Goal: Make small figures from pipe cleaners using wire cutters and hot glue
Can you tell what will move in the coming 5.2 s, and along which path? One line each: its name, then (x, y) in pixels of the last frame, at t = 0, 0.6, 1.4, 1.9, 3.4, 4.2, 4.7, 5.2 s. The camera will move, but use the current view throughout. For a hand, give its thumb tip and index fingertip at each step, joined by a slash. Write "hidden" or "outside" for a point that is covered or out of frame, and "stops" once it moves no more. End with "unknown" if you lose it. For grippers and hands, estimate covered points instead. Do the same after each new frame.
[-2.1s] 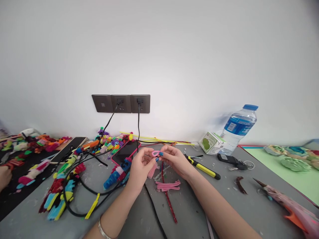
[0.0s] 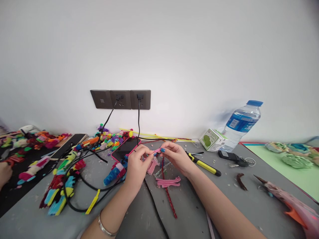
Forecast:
pink hot glue gun: (295, 206) (295, 206) (295, 206) (295, 206) (295, 206) (295, 206) (295, 206) outside
left hand: (153, 153)/(153, 158) (154, 154)/(158, 153) (156, 151)/(156, 153) (155, 151)/(155, 153) (157, 154)/(157, 153) (156, 150)/(154, 152) stops
right hand: (161, 149)/(161, 150) (160, 149)/(159, 148) (158, 150)/(159, 151) (159, 149)/(159, 151) (157, 149)/(158, 152) (170, 141)/(166, 149) (277, 188)/(299, 212) (297, 214)/(303, 222)

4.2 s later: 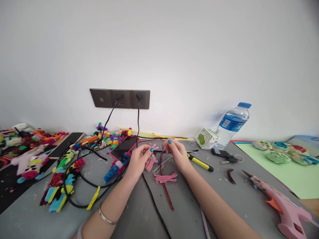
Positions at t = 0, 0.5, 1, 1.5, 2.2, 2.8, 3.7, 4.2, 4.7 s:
pink hot glue gun: (282, 204) (282, 204) (299, 210) (207, 134) (182, 146) (181, 148) (178, 149) (178, 149) (180, 147)
left hand: (155, 148)/(153, 150) (154, 149)/(153, 151) (153, 149)/(152, 150) (151, 148)/(150, 149) (148, 146)/(148, 147) stops
right hand: (169, 140)/(164, 148) (261, 180)/(278, 200) (277, 202)/(282, 209) (206, 143)/(201, 154) (189, 152)/(183, 164) (181, 155)/(179, 167) (181, 157)/(181, 169) (181, 156)/(184, 170) (182, 154)/(178, 163)

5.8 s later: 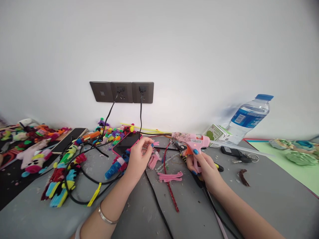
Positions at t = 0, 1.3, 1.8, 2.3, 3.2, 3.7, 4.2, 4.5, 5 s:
small folded pink pipe cleaner: (156, 143) (158, 145) (159, 145) stops
pink hot glue gun: (193, 143) (284, 182) (294, 195) (303, 206) stops
left hand: (151, 146)/(154, 144) (154, 146)/(155, 147) (154, 147)/(156, 147) (156, 147)/(157, 147) (154, 147)/(156, 148) (156, 147)/(157, 149) (158, 147)/(158, 149) (158, 147)/(159, 149) (159, 148)/(160, 147)
right hand: (194, 148)/(187, 159) (285, 179)/(252, 177) unknown

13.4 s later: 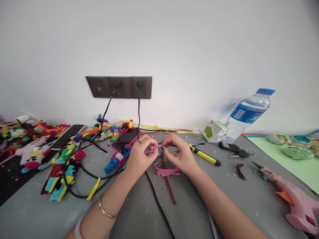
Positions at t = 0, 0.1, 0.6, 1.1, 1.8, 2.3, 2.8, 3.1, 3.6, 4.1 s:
small folded pink pipe cleaner: (159, 146) (159, 146) (159, 146) (158, 146) (158, 147) (158, 146) (159, 144) (159, 142) (153, 137) (148, 149)
left hand: (153, 146)/(157, 148) (153, 146)/(157, 148) (154, 147)/(157, 148) (154, 148)/(157, 149) (155, 147)/(158, 149) (155, 147)/(157, 147) (155, 145)/(157, 144) (153, 143)/(156, 143) (146, 141)/(149, 140) (142, 148)/(145, 149)
right hand: (164, 147)/(164, 148) (164, 146)/(164, 148) (164, 147)/(163, 148) (164, 147)/(163, 148) (165, 147)/(163, 148) (166, 146)/(164, 147) (167, 144)/(166, 145) (167, 145)/(166, 145) (166, 144)/(167, 139) (171, 140)/(170, 137)

